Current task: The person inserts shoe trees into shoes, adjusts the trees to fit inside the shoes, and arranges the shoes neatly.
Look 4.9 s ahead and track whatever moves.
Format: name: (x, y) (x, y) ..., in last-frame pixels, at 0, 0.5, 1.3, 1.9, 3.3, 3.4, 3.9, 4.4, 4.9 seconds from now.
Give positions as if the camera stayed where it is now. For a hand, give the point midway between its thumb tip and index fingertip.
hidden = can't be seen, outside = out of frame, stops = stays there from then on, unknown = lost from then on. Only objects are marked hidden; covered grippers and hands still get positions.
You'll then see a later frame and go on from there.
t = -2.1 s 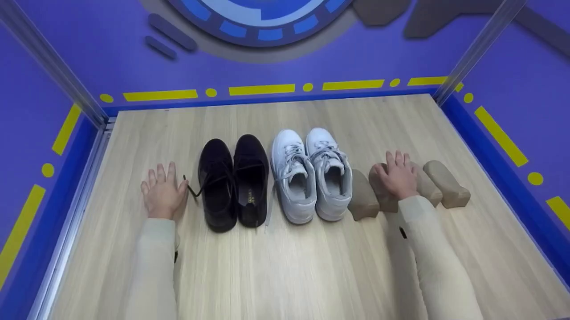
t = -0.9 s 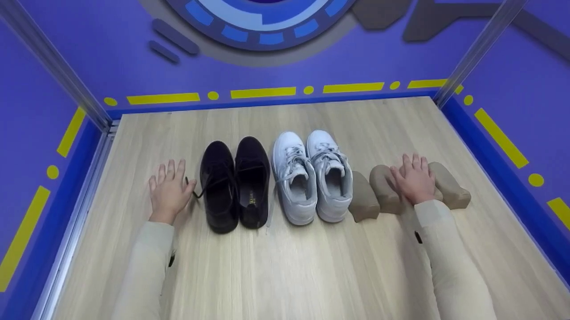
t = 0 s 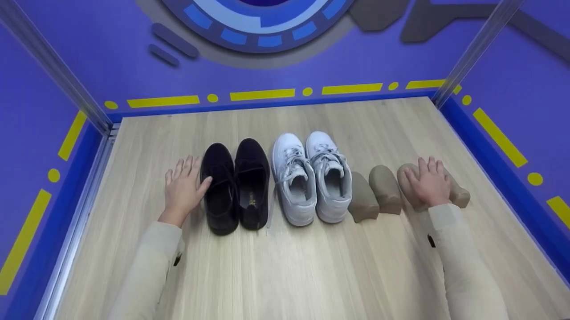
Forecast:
left hand: (209, 171) (222, 170) (238, 175) (248, 179) (258, 183) (259, 183) (267, 183) (272, 186) (275, 187)
right hand: (416, 167) (422, 170) (425, 177) (420, 178) (395, 185) (394, 186) (390, 190) stops

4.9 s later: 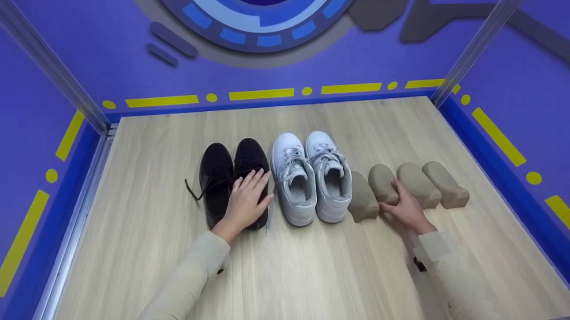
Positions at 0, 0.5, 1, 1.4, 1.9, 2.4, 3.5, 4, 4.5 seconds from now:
tan foam shoe tree: (384, 186) (383, 186) (382, 186) (383, 183) (383, 178) (381, 174) (372, 170) (369, 168) (367, 168)
right hand: (388, 194) (388, 196) (387, 196) (389, 194) (391, 189) (389, 186) (380, 181) stops

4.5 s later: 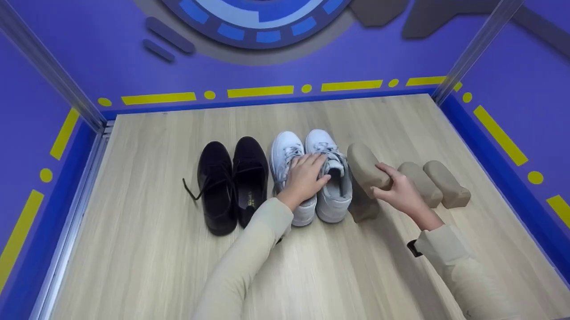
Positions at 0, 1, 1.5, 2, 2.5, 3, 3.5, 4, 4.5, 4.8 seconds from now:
tan foam shoe tree: (368, 168) (363, 174) (361, 181) (358, 186) (354, 188) (348, 191) (344, 192) stops
right hand: (378, 179) (374, 185) (372, 191) (371, 197) (368, 199) (360, 200) (357, 199) (353, 203) (346, 203) (348, 200)

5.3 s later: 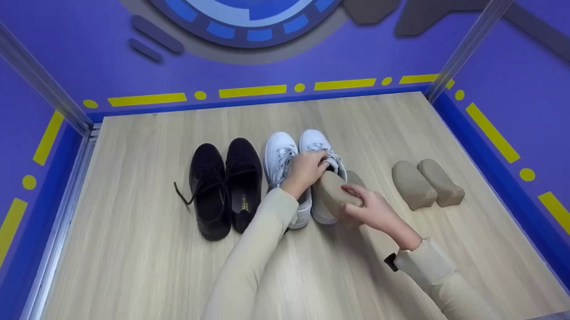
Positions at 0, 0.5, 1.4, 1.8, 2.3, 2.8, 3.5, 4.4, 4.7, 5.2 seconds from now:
tan foam shoe tree: (337, 195) (336, 195) (334, 193) (335, 194) (335, 195) (335, 193) (333, 190) (328, 185) (331, 187) (335, 188)
right hand: (345, 198) (345, 198) (343, 192) (343, 193) (343, 194) (344, 192) (342, 189) (336, 189) (338, 189) (341, 193)

